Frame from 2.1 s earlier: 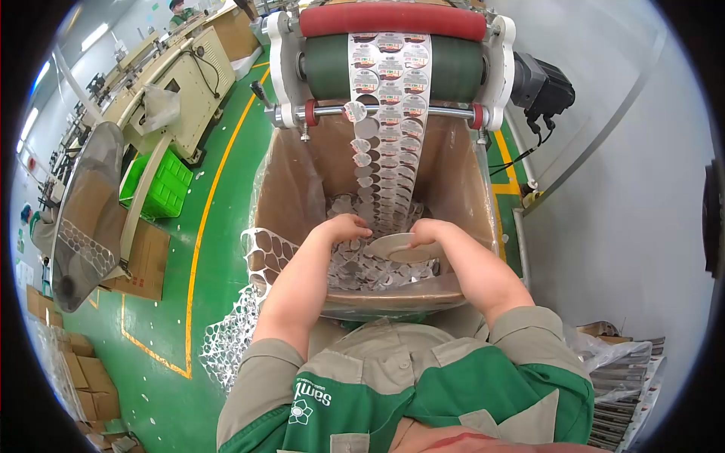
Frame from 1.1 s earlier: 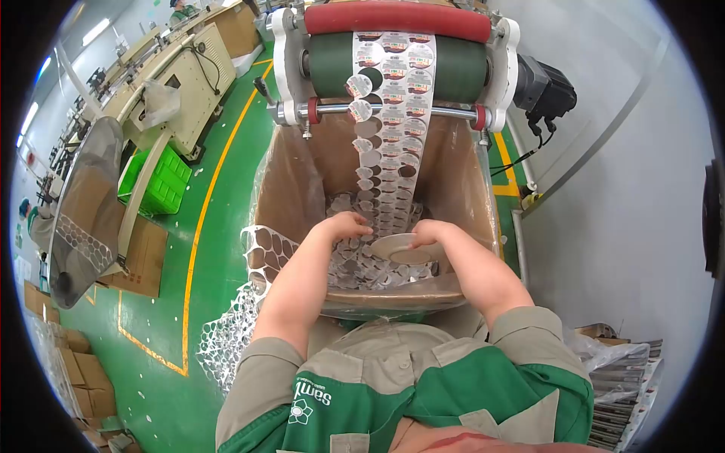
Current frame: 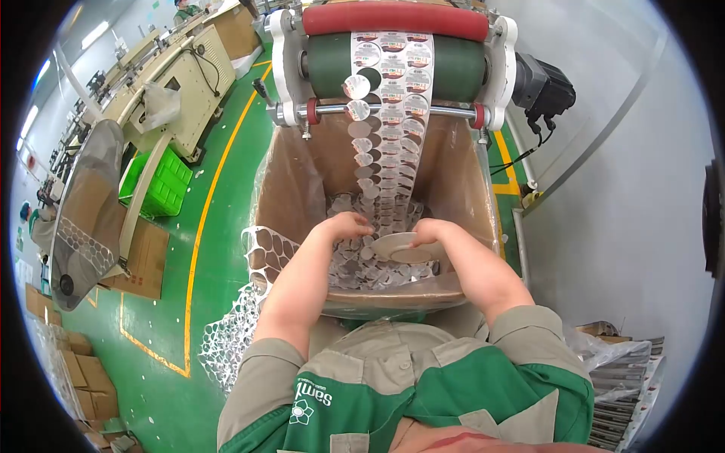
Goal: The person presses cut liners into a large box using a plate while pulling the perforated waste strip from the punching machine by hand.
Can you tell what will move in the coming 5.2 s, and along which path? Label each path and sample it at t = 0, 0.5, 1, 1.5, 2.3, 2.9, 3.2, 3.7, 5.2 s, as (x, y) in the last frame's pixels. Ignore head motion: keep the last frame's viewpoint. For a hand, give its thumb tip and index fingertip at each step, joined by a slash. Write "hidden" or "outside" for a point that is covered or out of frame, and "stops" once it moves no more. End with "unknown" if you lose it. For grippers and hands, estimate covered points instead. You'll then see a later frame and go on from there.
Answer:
left hand: (373, 232)/(365, 224) (373, 232)/(365, 223) (373, 234)/(365, 224) (373, 234)/(366, 225) (371, 236)/(363, 234) (371, 235)/(364, 230) (370, 234)/(364, 227) (289, 248)/(303, 216) (278, 169)/(265, 144)

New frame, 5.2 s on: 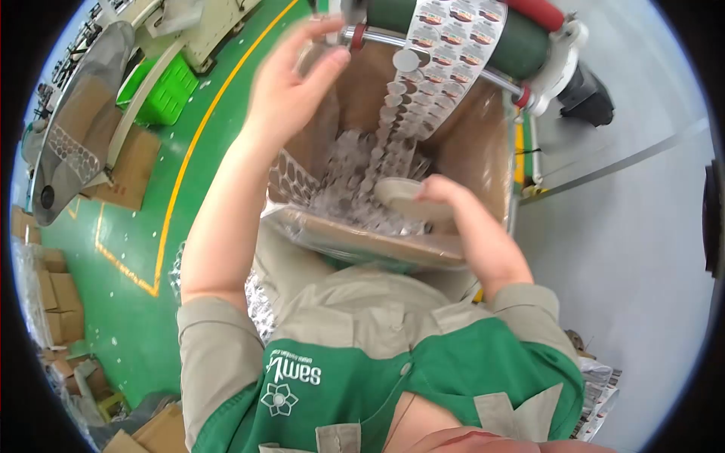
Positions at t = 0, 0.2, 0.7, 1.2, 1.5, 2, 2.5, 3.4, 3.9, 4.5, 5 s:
white round plate: (410, 198) (394, 164) (353, 176) (388, 167) (336, 87) (342, 90) (348, 94) (386, 185) (370, 107) (391, 160) (386, 186)
white perforated waste strip: (288, 181) (290, 189) (277, 163) (282, 164) (315, 179) (229, 181) (331, 167) (226, 236) (323, 193) (219, 183) (188, 232)
left hand: (336, 72)/(324, 43) (296, 179)/(285, 156) (218, 174)/(228, 158) (262, 147)/(253, 110) (288, 177)/(291, 170) (65, 208)/(54, 196) (300, 180)/(313, 174) unknown
right hand: (414, 200)/(423, 194) (402, 159)/(404, 155) (390, 166)/(387, 167) (391, 167)/(395, 162) (414, 91)/(391, 89) (402, 194)/(407, 190) (416, 100)/(392, 98) (389, 193)/(391, 192) (397, 108)/(389, 105) (393, 158)/(396, 150) (388, 193)/(392, 190)

